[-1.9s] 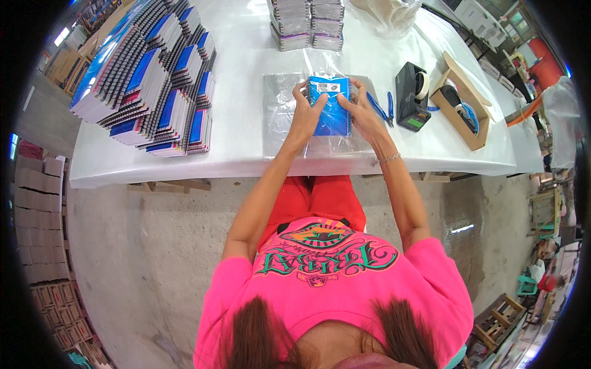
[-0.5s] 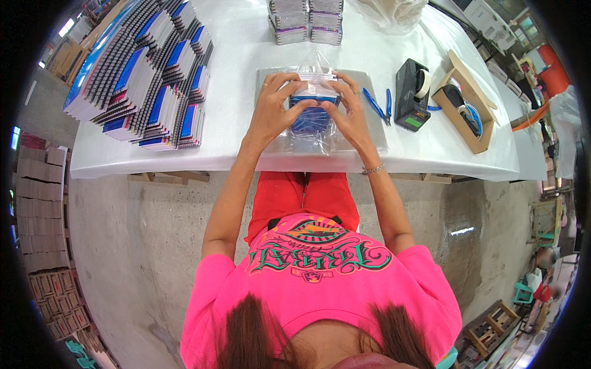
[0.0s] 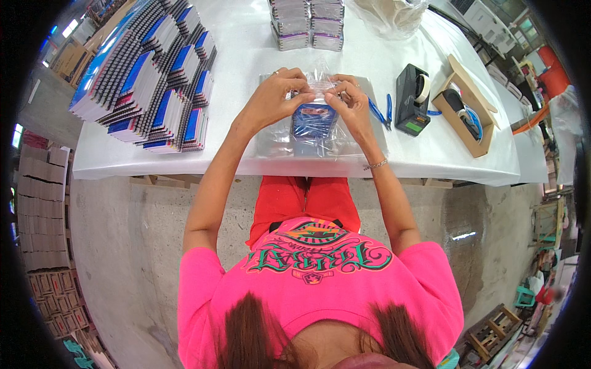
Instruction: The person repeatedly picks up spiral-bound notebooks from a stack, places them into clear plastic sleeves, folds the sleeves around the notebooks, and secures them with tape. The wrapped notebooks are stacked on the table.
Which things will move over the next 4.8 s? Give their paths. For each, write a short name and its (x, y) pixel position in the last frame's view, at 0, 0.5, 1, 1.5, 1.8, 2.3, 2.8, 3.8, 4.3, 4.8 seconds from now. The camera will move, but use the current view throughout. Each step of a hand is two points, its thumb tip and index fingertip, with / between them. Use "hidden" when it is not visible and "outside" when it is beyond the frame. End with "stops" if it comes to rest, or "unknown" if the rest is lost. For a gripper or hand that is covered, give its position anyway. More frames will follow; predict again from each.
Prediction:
left hand: (311, 99)/(306, 94) (313, 92)/(308, 88) (314, 89)/(310, 86) (310, 85)/(313, 79) (307, 85)/(312, 82) (313, 104)/(316, 91) (317, 105)/(321, 85) (320, 103)/(321, 94) (309, 110)/(318, 104) (314, 108)/(316, 106)
right hand: (327, 97)/(327, 94) (328, 87)/(332, 68) (328, 88)/(322, 81) (330, 88)/(322, 83) (327, 95)/(320, 85) (325, 105)/(322, 91) (326, 102)/(326, 81) (327, 108)/(324, 90) (400, 97)/(412, 89) (427, 107)/(426, 114)

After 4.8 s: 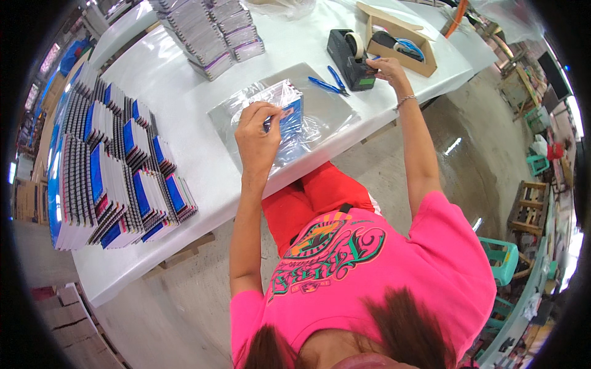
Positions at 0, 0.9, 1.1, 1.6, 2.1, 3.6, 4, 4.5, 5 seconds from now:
plastic-wrapped bundle of blue spiral notebooks: (284, 111) (286, 116) (284, 118) (281, 118) (284, 107) (273, 119) stops
left hand: (276, 114)/(277, 111) (278, 116)/(281, 114) (278, 116)/(281, 114) (282, 121)/(280, 95) (296, 118)/(281, 79) (247, 126)/(247, 104) (239, 66)/(236, 52) (199, 96)/(188, 81) (267, 122)/(251, 107)
right hand: (365, 59)/(367, 65) (301, 96)/(305, 109) (285, 101)/(291, 112) (284, 105)/(294, 116) (290, 134)/(310, 137) (297, 104)/(280, 89) (264, 58)/(256, 44) (308, 64)/(298, 42) (286, 131)/(273, 100)

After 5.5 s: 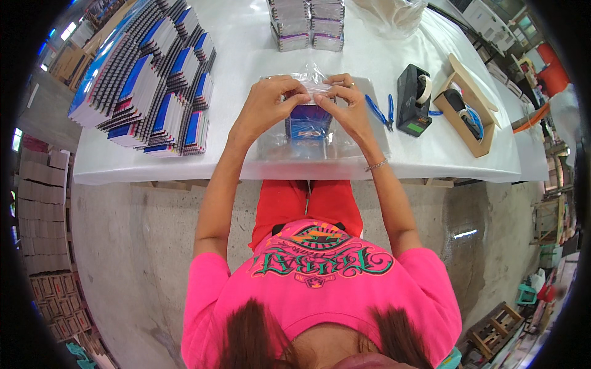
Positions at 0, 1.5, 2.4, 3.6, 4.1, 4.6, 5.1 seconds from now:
left hand: (305, 99)/(301, 95) (304, 89)/(305, 85) (306, 106)/(309, 101) (313, 108)/(311, 105) (313, 108)/(312, 106) (319, 124)/(316, 91) (320, 128)/(316, 94)
right hand: (318, 101)/(320, 96) (317, 105)/(314, 88) (431, 107)/(424, 112) (379, 108)/(376, 115) (319, 97)/(326, 110) (320, 101)/(329, 113) (317, 118)/(337, 129)

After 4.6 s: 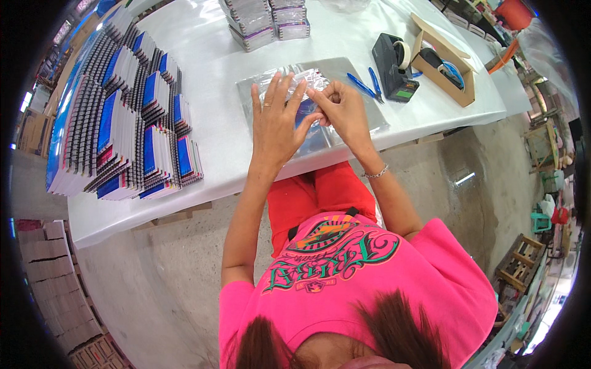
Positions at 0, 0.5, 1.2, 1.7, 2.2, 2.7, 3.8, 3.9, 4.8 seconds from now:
plastic-wrapped bundle of blue spiral notebooks: (306, 101) (309, 100) (311, 107) (312, 110) (309, 110) (324, 121) (327, 105) (322, 61) outside
left hand: (315, 114)/(304, 83) (317, 119)/(304, 85) (250, 117)/(236, 104) (241, 121)/(238, 113) (237, 123)/(238, 114) (239, 123)/(239, 114) (263, 132)/(263, 122) stops
right hand: (311, 91)/(321, 102) (309, 109)/(331, 115) (290, 105)/(264, 70) (298, 105)/(277, 90) (300, 103)/(279, 89) (314, 123)/(289, 99) (337, 107)/(306, 79) (340, 74)/(316, 38) outside

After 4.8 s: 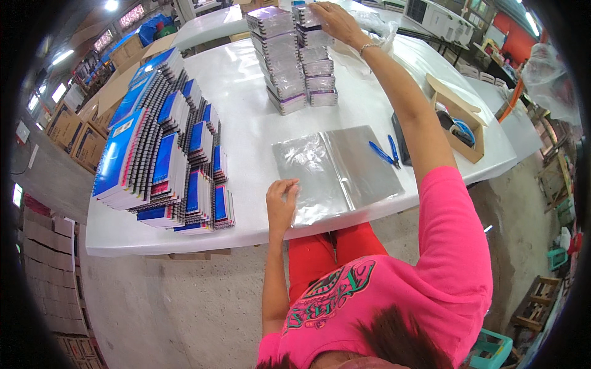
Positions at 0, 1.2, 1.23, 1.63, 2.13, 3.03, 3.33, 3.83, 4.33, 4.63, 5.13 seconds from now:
bundle of blue spiral notebooks: (125, 161) (125, 161) (125, 161) (125, 161) (128, 158) (126, 149) (277, 156) (341, 172) (340, 173) (341, 173) (342, 165)
left hand: (295, 188)/(296, 182) (294, 185)/(296, 179) (294, 185)/(296, 179) (283, 188)/(282, 182) (144, 211)/(106, 183) (143, 200)/(125, 176) (261, 198)/(284, 185) (339, 178)/(313, 146) (338, 187)/(311, 159) (337, 186)/(310, 159) (338, 170)/(315, 154)
right hand: (322, 17)/(311, 5) (315, 14)/(308, 5) (311, 17)/(303, 5) (200, 107)/(190, 96) (157, 99)/(168, 108) (171, 70)/(158, 95) (306, 138)/(289, 118) (350, 178)/(351, 138) (349, 186)/(345, 156) (346, 187)/(344, 156) (349, 169)/(346, 145)

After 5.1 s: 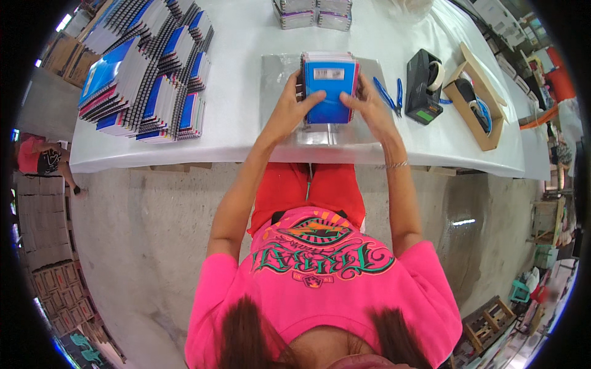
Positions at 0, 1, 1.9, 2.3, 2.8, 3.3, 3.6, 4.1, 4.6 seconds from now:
blue-handled cutters: (392, 98) (392, 98) (392, 98) (392, 98) (392, 98) (392, 98) (391, 98) (389, 96) (402, 88)
left hand: (325, 94)/(306, 73) (320, 84)/(311, 90) (315, 77)/(298, 66) (285, 94)/(259, 81) (272, 106)/(258, 91) (261, 100)/(254, 89) (333, 117)/(333, 109) (381, 127)/(379, 123) (371, 111)/(373, 109)
right hand: (339, 97)/(345, 73) (338, 84)/(333, 95) (348, 85)/(343, 76) (377, 106)/(391, 98) (387, 128)/(396, 108) (382, 129)/(386, 112) (389, 108)/(394, 94) (386, 110)/(390, 105) (398, 103)/(398, 100)

